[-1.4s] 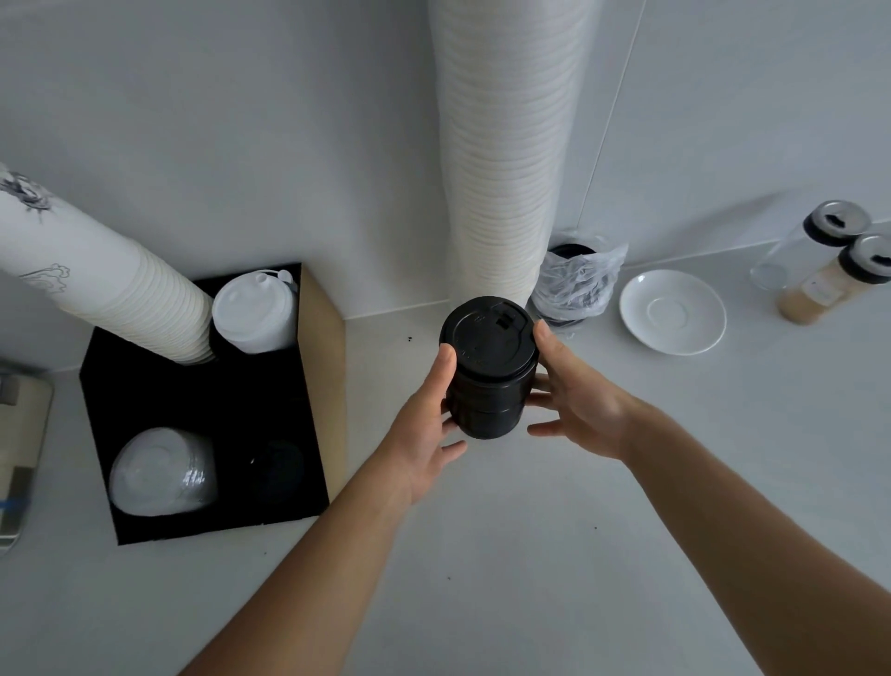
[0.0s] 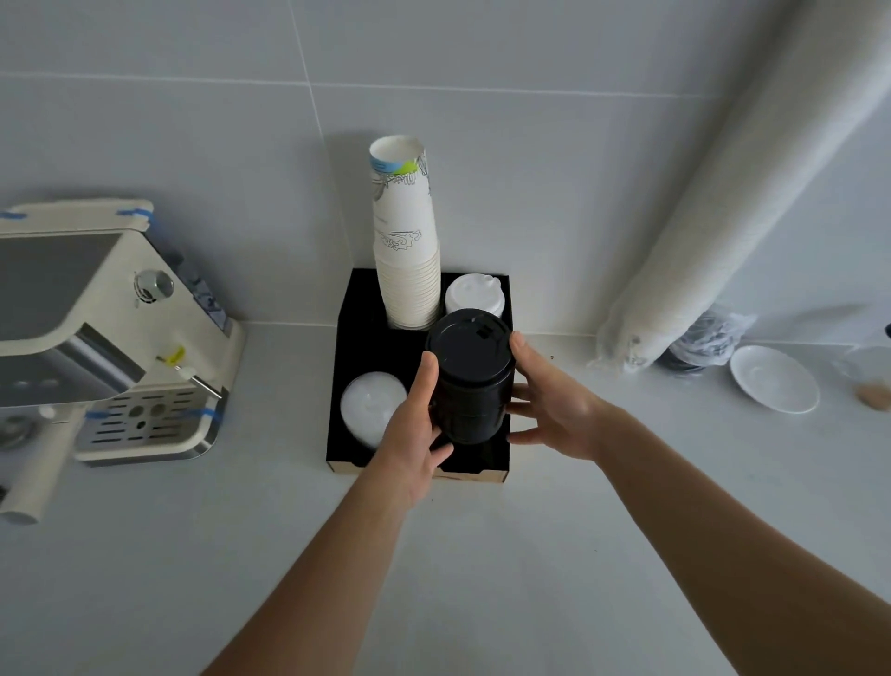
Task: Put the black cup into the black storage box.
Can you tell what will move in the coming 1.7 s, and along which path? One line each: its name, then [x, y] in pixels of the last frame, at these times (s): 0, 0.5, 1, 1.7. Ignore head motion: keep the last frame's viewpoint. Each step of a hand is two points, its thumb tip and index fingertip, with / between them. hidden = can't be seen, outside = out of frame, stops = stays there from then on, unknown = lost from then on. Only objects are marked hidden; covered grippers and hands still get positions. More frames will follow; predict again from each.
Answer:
stack of black cup lids: [471, 375] [453, 386] [453, 386] [453, 396]
left hand: [437, 352]/[454, 369] [428, 374]/[434, 383] [431, 378]/[438, 390] [423, 381]/[423, 386]
right hand: [505, 335]/[474, 359] [478, 342]/[451, 376] [470, 341]/[450, 373] [472, 364]/[463, 367]

